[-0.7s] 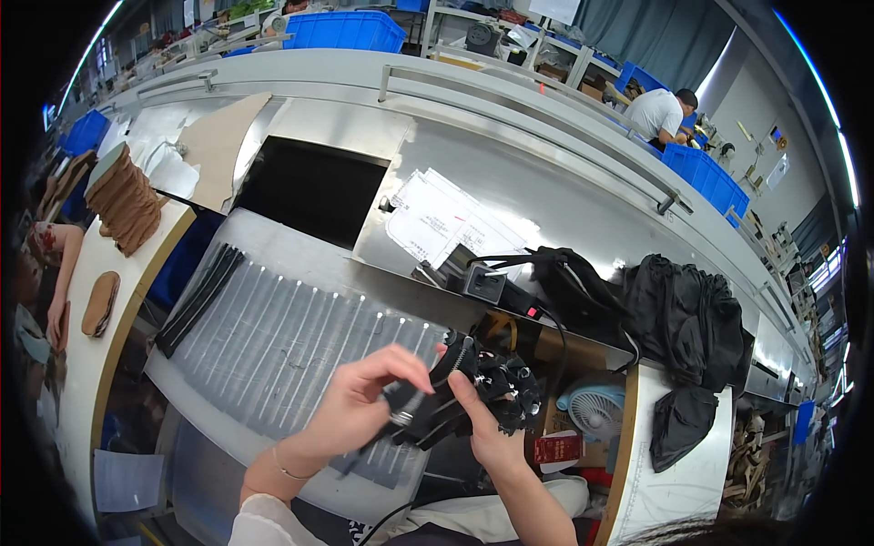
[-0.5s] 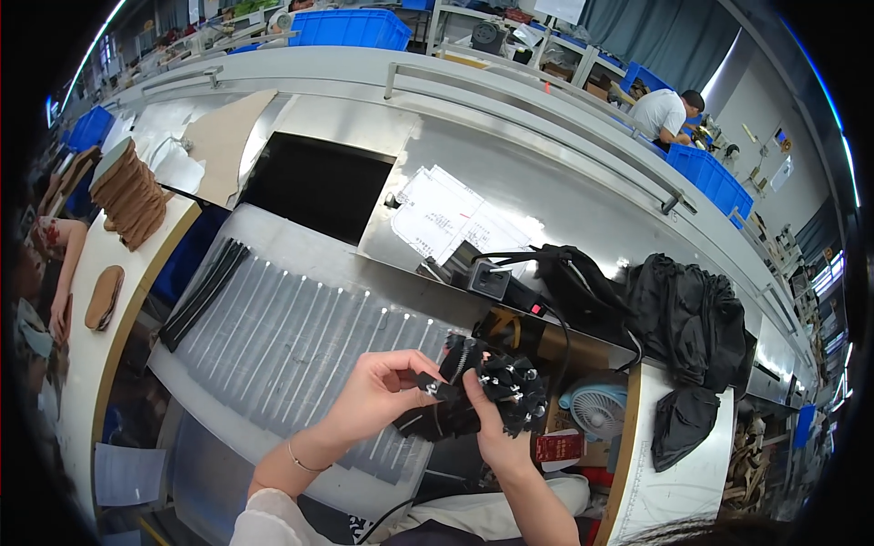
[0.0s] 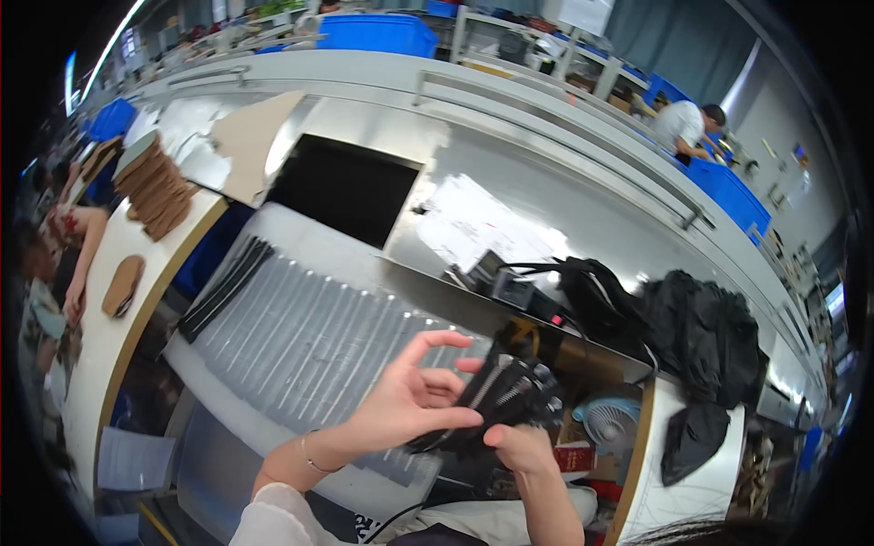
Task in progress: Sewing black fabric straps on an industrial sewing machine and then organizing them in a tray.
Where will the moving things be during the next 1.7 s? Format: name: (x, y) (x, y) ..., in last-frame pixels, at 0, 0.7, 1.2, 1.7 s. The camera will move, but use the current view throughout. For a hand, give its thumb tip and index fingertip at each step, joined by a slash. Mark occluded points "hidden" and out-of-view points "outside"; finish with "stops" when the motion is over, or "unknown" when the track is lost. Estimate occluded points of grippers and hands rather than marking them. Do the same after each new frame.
large bundle of black zipper straps: (500, 396) (499, 431) (495, 418) (492, 407)
small bunch of black zipper straps: (225, 288) (223, 297) (249, 283) (413, 383)
left hand: (474, 419)/(468, 341) (255, 261)/(248, 258) (275, 261)/(267, 261) (435, 398)/(442, 377)
right hand: (473, 426)/(475, 370) (564, 393)/(557, 407) (543, 400)/(550, 401) (434, 412)/(451, 366)

